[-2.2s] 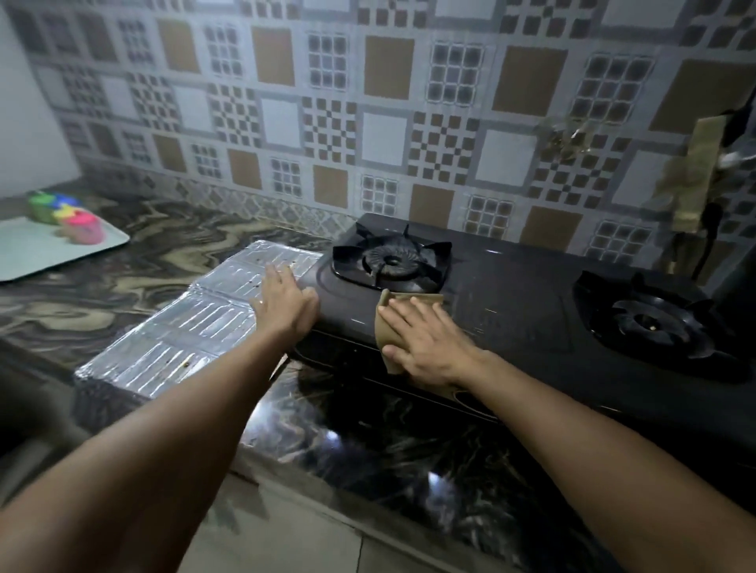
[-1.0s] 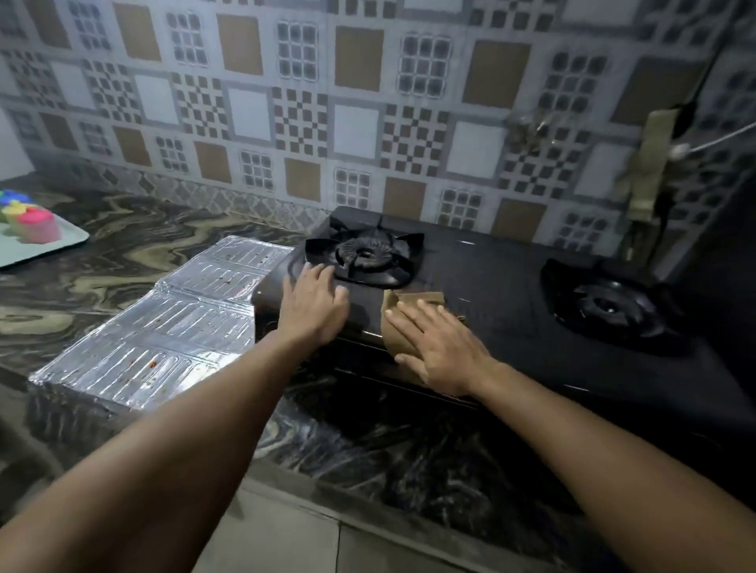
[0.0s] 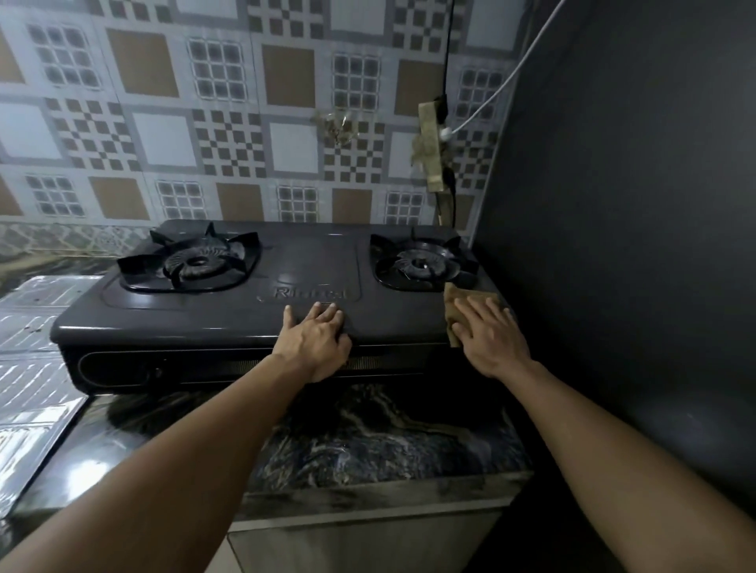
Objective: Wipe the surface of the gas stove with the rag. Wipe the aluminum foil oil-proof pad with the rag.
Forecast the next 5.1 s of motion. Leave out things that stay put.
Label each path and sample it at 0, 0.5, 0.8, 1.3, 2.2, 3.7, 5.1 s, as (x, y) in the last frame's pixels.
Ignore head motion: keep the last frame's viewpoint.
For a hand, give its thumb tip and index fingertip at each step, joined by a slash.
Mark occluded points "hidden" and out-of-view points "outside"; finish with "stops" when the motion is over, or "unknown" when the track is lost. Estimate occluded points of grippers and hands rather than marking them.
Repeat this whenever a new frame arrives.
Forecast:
brown rag: (469, 310) (479, 373) (430, 350) (256, 375) outside outside outside
aluminum foil oil-proof pad: (18, 378) (18, 378) (18, 378) (18, 378) outside (7, 416) outside
left hand: (346, 332)/(339, 307) (360, 328)/(345, 316) (374, 322)/(386, 331) (221, 354)/(231, 346) outside outside outside
right hand: (457, 322)/(460, 299) (487, 334)/(479, 346) (433, 310)/(414, 320) (276, 369)/(270, 351) outside outside outside

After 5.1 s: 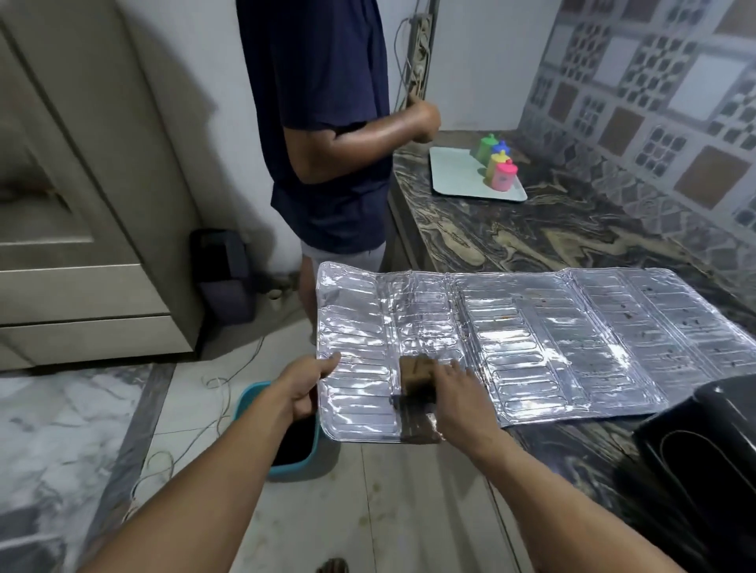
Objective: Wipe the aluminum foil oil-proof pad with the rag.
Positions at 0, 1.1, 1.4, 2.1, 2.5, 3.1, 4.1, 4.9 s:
brown rag: (423, 384) (488, 379) (420, 409) (425, 371) (436, 347) (445, 323) (359, 354) (362, 327)
aluminum foil oil-proof pad: (532, 343) (531, 350) (535, 350) (525, 348) (526, 342) (518, 339) (519, 340) (513, 337)
left hand: (343, 358)/(351, 364) (345, 342)/(360, 346) (343, 350)/(359, 351) (335, 345)/(343, 345) (338, 349)/(342, 349) (343, 329)/(351, 330) (321, 296)/(366, 309) (334, 287)/(374, 298)
right hand: (434, 392)/(431, 373) (473, 384)/(467, 365) (427, 393)/(406, 384) (422, 337)/(415, 338) (430, 327)/(429, 337) (448, 314)/(453, 309) (362, 345)/(336, 327) (369, 307)/(351, 295)

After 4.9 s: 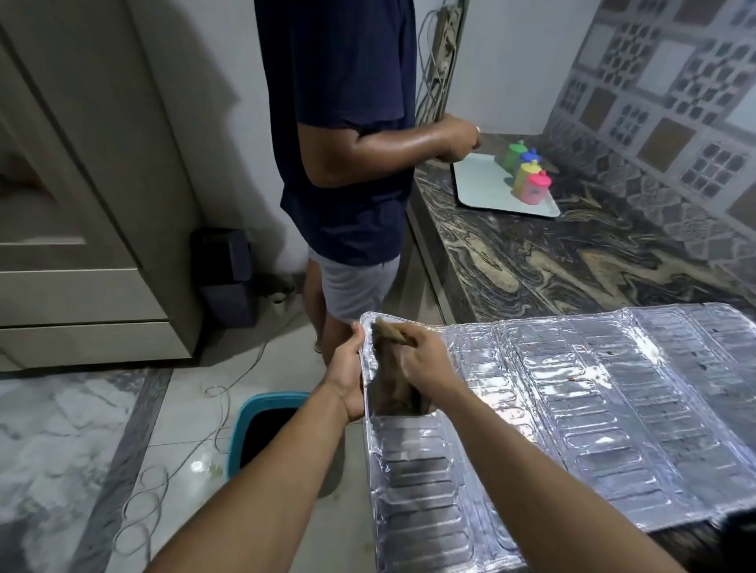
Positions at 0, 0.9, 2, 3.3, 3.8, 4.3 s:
brown rag: (392, 372) (498, 350) (567, 368) (564, 426) (600, 502) (585, 510)
aluminum foil oil-proof pad: (585, 408) (586, 405) (596, 416) (584, 389) (592, 409) (592, 409)
left hand: (360, 323)/(407, 338) (386, 352)/(395, 351) (378, 346)/(352, 334) (537, 393)/(513, 336) (541, 391)/(519, 335) (531, 383)/(519, 334)
right hand: (400, 349)/(380, 333) (514, 330)/(520, 323) (570, 345)/(568, 344) (578, 435)/(563, 394) (642, 525)/(584, 506) (608, 518)/(560, 500)

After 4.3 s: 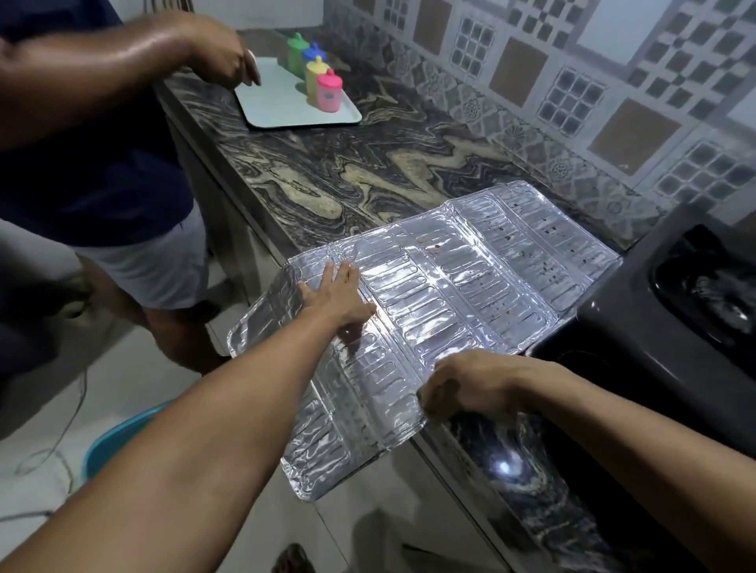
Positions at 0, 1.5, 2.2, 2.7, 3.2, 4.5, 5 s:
brown rag: (444, 402) (401, 268) (473, 243) (478, 260) (440, 282) (414, 250) (441, 259)
aluminum foil oil-proof pad: (437, 301) (437, 301) (437, 301) (437, 301) (381, 330) (378, 323) (367, 317)
left hand: (377, 305)/(354, 261) (376, 306)/(341, 258) (376, 309)/(337, 260) (377, 306)/(337, 259) (391, 320)/(349, 259) (388, 325)/(350, 258) (408, 300)/(365, 238)
right hand: (461, 399)/(424, 404) (400, 277)/(397, 250) (450, 240)/(465, 225) (456, 257)/(472, 242) (425, 291)/(435, 266) (406, 260)/(408, 237) (419, 266)/(433, 245)

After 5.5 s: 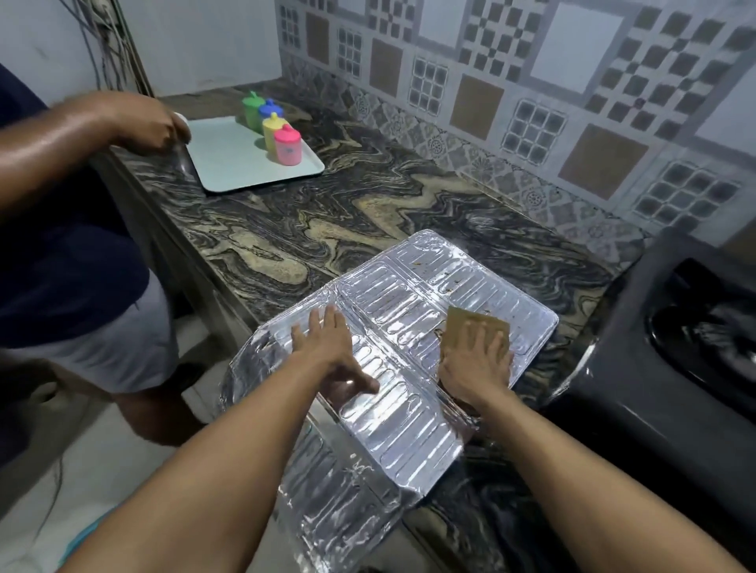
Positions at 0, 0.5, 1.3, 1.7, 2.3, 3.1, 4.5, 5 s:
brown rag: (476, 336) (453, 349) (488, 326) (450, 287) (399, 344) (353, 282) (418, 304) (525, 332)
aluminum foil oil-proof pad: (348, 408) (305, 421) stops
left hand: (378, 388)/(333, 307) (364, 387)/(310, 308) (364, 390)/(312, 307) (364, 387)/(311, 306) (365, 388)/(312, 306) (363, 387)/(308, 304) (366, 386)/(313, 307) (366, 385)/(316, 304)
right hand: (448, 345)/(472, 317) (435, 358)/(449, 325) (459, 337)/(481, 308) (461, 284)/(446, 277) (389, 370)/(376, 336) (340, 305)/(326, 281) (389, 320)/(388, 292) (490, 339)/(511, 314)

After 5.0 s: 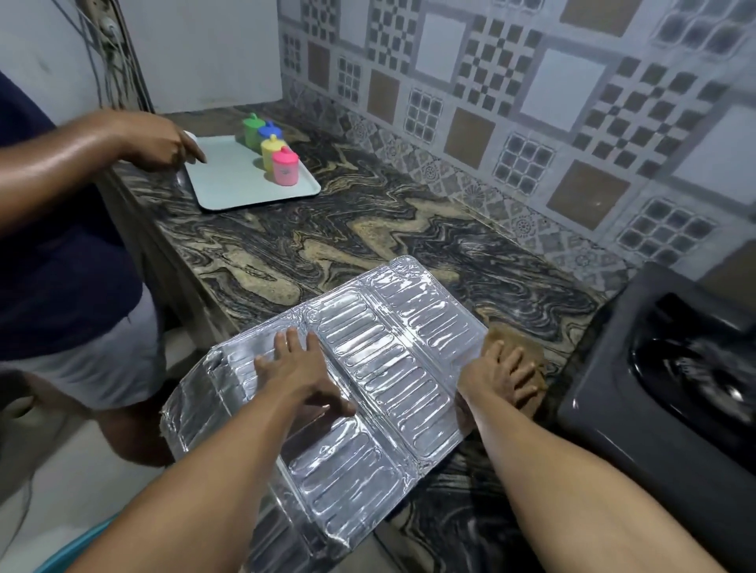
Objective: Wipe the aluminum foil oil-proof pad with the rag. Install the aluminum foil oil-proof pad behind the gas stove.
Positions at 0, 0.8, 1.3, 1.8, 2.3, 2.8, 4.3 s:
brown rag: (514, 362) (488, 353) (478, 498) stops
aluminum foil oil-proof pad: (295, 437) (306, 412) (310, 407) (301, 407) (305, 385) (325, 382) outside
left hand: (356, 410)/(308, 326) (357, 389)/(305, 315) (367, 363)/(301, 309) (241, 349)/(219, 333) (247, 305)/(238, 290) (284, 254)/(266, 226) (461, 135)/(425, 121)
right hand: (480, 366)/(500, 340) (467, 358)/(480, 340) (450, 423)/(456, 407) (419, 406)/(414, 393) (408, 361)/(404, 349) (339, 228)/(340, 208) outside

